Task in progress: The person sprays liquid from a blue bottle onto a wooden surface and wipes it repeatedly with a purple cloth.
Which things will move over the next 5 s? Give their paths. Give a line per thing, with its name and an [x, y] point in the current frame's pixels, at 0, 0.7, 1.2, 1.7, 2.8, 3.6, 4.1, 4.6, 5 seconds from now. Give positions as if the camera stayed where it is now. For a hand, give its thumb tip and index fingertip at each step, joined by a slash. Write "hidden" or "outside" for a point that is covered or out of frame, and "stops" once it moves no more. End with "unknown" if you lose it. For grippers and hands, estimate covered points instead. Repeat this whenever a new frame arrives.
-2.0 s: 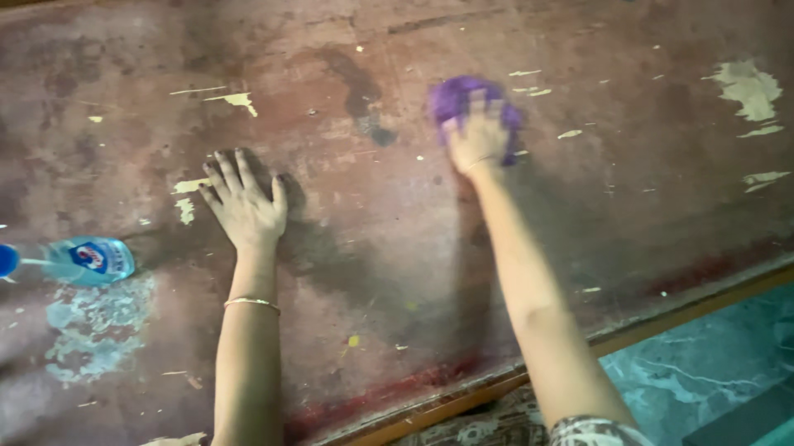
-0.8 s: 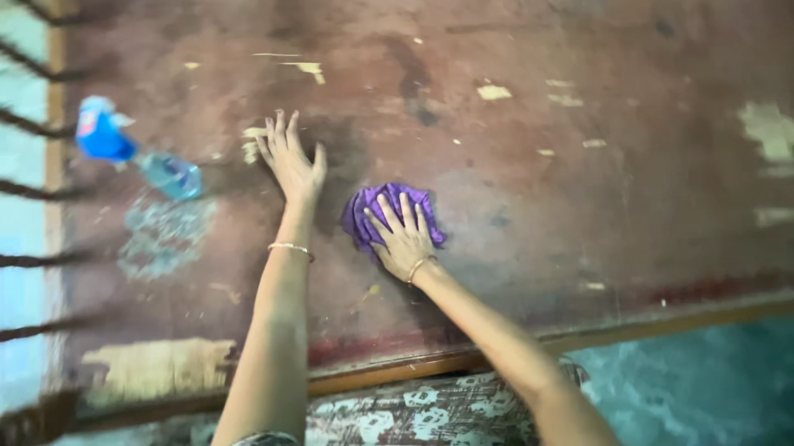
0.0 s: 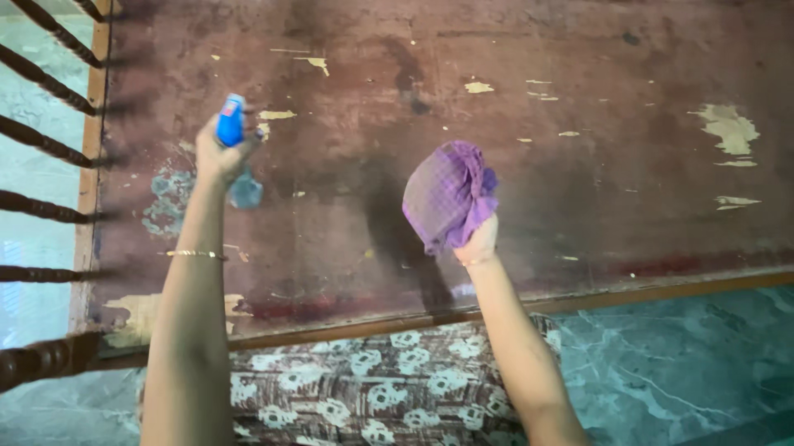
purple cloth: [449, 196] [544, 189] [456, 215] [450, 234] [460, 220] [449, 235] [450, 236] [467, 216] [468, 210]
blue spray bottle: [238, 151] [366, 256] [375, 281] [393, 282] [423, 276] [396, 284] [389, 287] [415, 275] [426, 269]
left hand: [259, 135]/[250, 112] [394, 238]/[382, 235] [404, 265]/[393, 258] [424, 273]/[409, 260] [444, 281]/[431, 263] [425, 275]/[410, 266] [417, 277]/[402, 266] [441, 275]/[423, 261] [451, 271]/[432, 258]
right hand: [477, 188]/[468, 170] [567, 195]/[541, 175] [469, 236]/[452, 211] [463, 234]/[497, 208] [489, 218]/[472, 208] [476, 226]/[481, 209] [431, 259]/[444, 222] [493, 203]/[473, 193] [508, 197]/[481, 185]

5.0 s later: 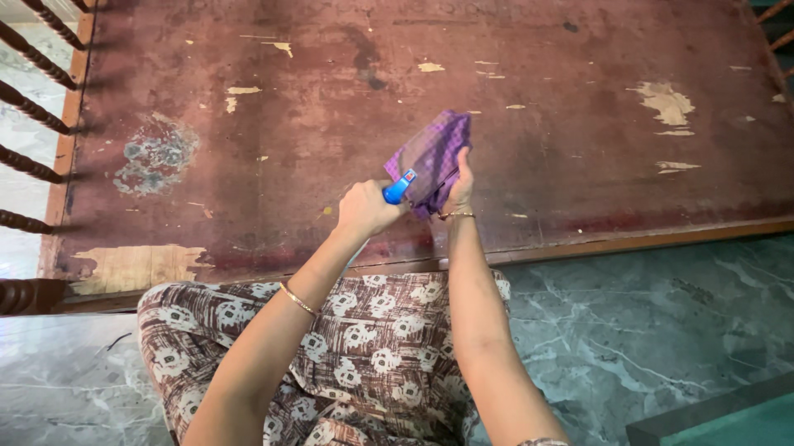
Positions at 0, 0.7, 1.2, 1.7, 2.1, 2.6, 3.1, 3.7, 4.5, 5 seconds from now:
purple cloth: [429, 161] [487, 145] [446, 179] [464, 191] [406, 211] [482, 210] [393, 228] [396, 224] [404, 194] [480, 192]
blue spray bottle: [386, 202] [323, 160] [232, 131] [214, 119] [211, 109] stops
left hand: [409, 204]/[393, 197] [338, 148]/[329, 133] [250, 126]/[226, 116] [233, 132]/[194, 106] [212, 128]/[159, 120] [356, 217]/[331, 189] [346, 210]/[329, 190] [351, 209]/[331, 190] [356, 226]/[322, 189] [357, 240]/[317, 187]
right hand: [465, 147]/[441, 138] [487, 147]/[479, 137] [422, 174]/[446, 152] [452, 189]/[465, 169] [385, 222]/[390, 195] [469, 216]/[473, 213] [379, 231]/[386, 232] [368, 234]/[377, 232] [379, 209]/[386, 201] [447, 187]/[483, 167]

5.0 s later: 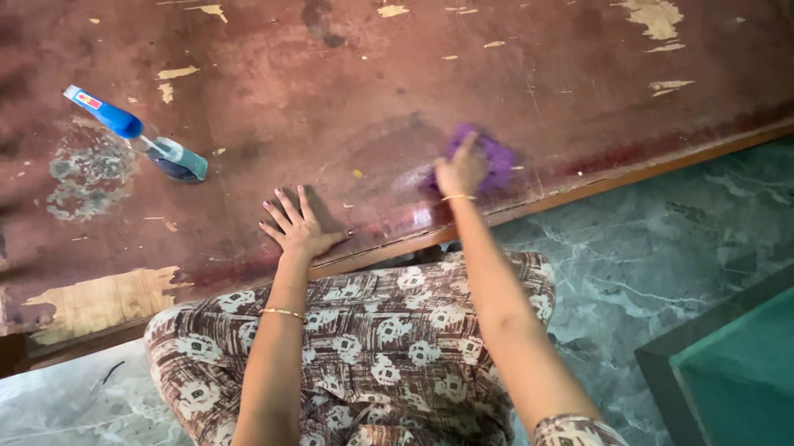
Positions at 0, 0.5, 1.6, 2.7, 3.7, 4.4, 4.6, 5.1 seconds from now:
purple cloth: [478, 161] [450, 140] [480, 120] [247, 243] [345, 152] [442, 123] [513, 134] [358, 107]
left hand: [351, 238]/[295, 186] [352, 238]/[298, 184] [356, 240]/[308, 185] [255, 221]/[231, 203] [253, 218]/[226, 205] [306, 215]/[273, 179] [312, 220]/[279, 175] [305, 183]/[262, 142]
right hand: [440, 160]/[478, 133] [428, 151]/[431, 127] [456, 113]/[471, 103] [253, 272]/[234, 260] [331, 175]/[331, 147] [423, 134]/[432, 108] [489, 125]/[509, 110] [353, 137]/[345, 113]

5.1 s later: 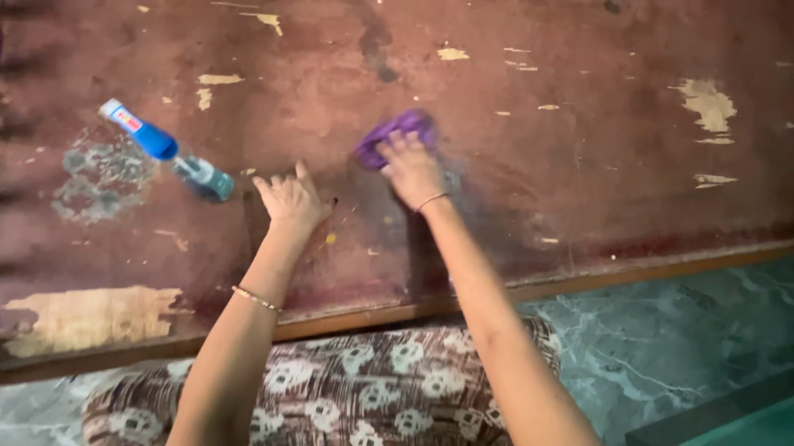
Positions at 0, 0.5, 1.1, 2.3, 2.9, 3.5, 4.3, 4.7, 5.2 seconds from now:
purple cloth: [396, 140] [434, 133] [468, 109] [460, 52] [309, 51] [398, 60] [349, 7] [488, 3] outside
left hand: [333, 207]/[297, 162] [346, 146]/[318, 117] [348, 152]/[317, 119] [351, 153]/[322, 119] [349, 151]/[320, 117] [349, 150]/[318, 117] [332, 88]/[297, 54] stops
right hand: [386, 168]/[382, 144] [408, 148]/[417, 123] [437, 119]/[453, 96] [442, 65]/[445, 52] [298, 80]/[287, 56] [378, 89]/[378, 62] [336, 36]/[334, 8] outside outside

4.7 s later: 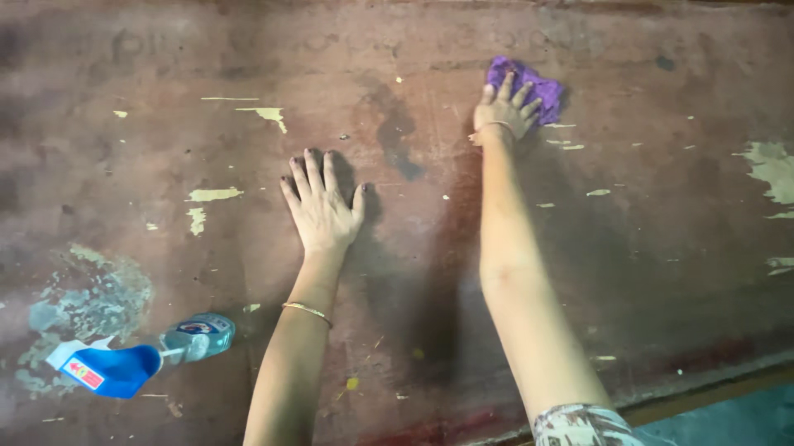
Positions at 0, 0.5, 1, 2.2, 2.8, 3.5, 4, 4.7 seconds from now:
purple cloth: [522, 92] [332, 55] [422, 35] [417, 150] [621, 191] [631, 280] [465, 309] [405, 377]
left hand: [362, 188]/[324, 154] [363, 189]/[327, 153] [366, 192]/[329, 159] [363, 192]/[328, 157] [365, 207]/[328, 171] [439, 360]/[406, 302] [418, 352]/[396, 313] [387, 365]/[372, 340]
right hand: [484, 87]/[508, 71] [322, 78]/[313, 58] [391, 48]/[416, 29] [406, 185]/[408, 150] [583, 200]/[597, 179] [591, 281]/[616, 262] [456, 349]/[454, 313] [389, 400]/[398, 392]

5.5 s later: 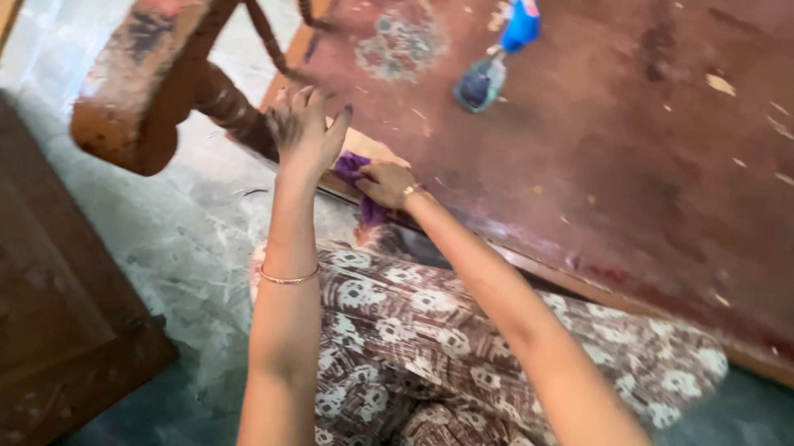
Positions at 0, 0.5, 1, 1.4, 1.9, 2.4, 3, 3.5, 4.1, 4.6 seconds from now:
purple cloth: [361, 183] [360, 198] [336, 190] [384, 196] [566, 255] [521, 226] [558, 220] [672, 276] [625, 258] [630, 184]
left hand: [347, 112]/[328, 91] [299, 109]/[279, 101] [308, 106]/[277, 99] [354, 102]/[322, 94] [472, 131]/[445, 116] [533, 172]/[515, 156] [522, 204]/[529, 156] [530, 190]/[534, 142] [555, 169]/[540, 129] [541, 150]/[528, 114]
right hand: [359, 186]/[360, 181] [348, 193]/[353, 193] [326, 182]/[316, 176] [383, 194]/[377, 190] [551, 247]/[546, 244] [521, 229]/[511, 223] [568, 229]/[560, 224] [653, 271]/[664, 266] [637, 261]/[633, 261] [606, 200]/[618, 181]

